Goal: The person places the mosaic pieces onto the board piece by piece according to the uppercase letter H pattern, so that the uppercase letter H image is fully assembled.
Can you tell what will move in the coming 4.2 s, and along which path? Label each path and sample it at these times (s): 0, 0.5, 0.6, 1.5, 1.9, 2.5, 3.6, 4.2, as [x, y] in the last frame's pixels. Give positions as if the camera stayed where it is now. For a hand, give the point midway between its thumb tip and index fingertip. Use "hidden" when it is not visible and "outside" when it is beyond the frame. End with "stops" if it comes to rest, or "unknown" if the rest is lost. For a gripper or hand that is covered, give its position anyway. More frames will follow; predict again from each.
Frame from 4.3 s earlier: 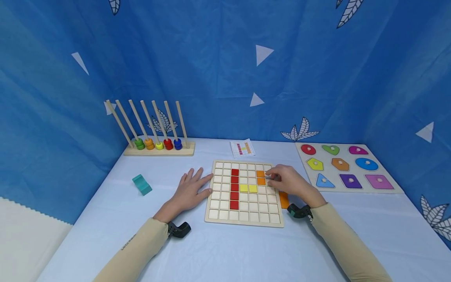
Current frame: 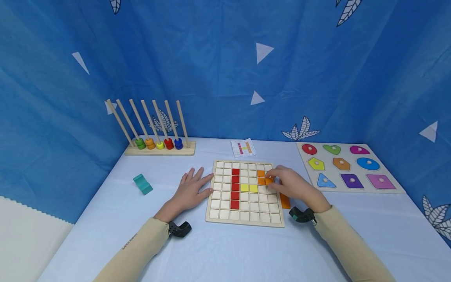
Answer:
orange square mosaic tile: [269, 181] [265, 184] [265, 184] [262, 189] stops
right hand: [267, 184] [263, 188] [263, 189] [260, 192] [261, 192] [261, 191] [281, 195] [284, 195]

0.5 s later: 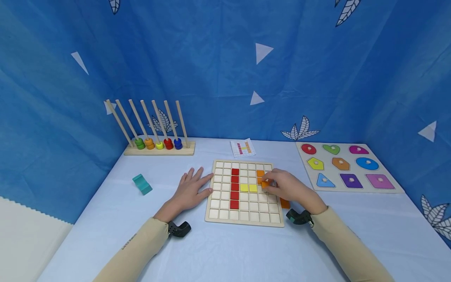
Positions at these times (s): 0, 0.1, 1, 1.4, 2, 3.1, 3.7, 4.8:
right hand: [262, 188] [262, 188] [260, 192] [260, 192] [260, 191] [280, 194] stops

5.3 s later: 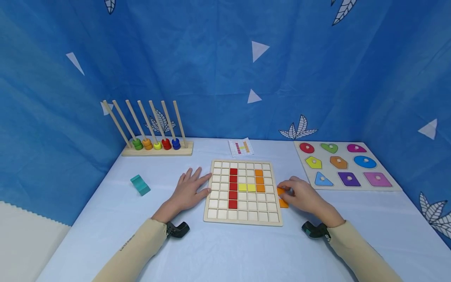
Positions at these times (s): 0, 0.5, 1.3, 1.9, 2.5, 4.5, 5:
orange square mosaic tile: [281, 192] [281, 192] [282, 192] [283, 192] [282, 193] [262, 195] [261, 196]
right hand: [279, 194] [280, 194] [280, 194] [281, 196] [280, 195] [258, 198] [259, 200]

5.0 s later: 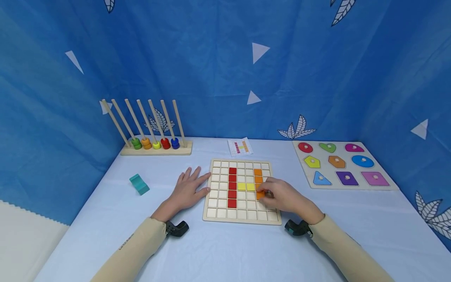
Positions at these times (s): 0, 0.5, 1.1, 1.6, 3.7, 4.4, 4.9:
right hand: [258, 199] [258, 199] [258, 199] [258, 199] [281, 207] stops

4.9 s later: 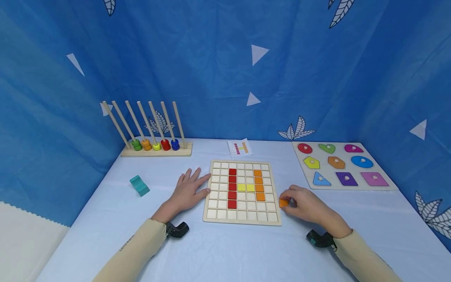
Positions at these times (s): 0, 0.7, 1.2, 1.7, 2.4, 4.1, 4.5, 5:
orange square mosaic tile: [283, 203] [284, 203] [284, 202] [281, 199] [267, 198] [261, 205] stops
right hand: [282, 207] [283, 207] [283, 206] [279, 203] [264, 204] [259, 209] stops

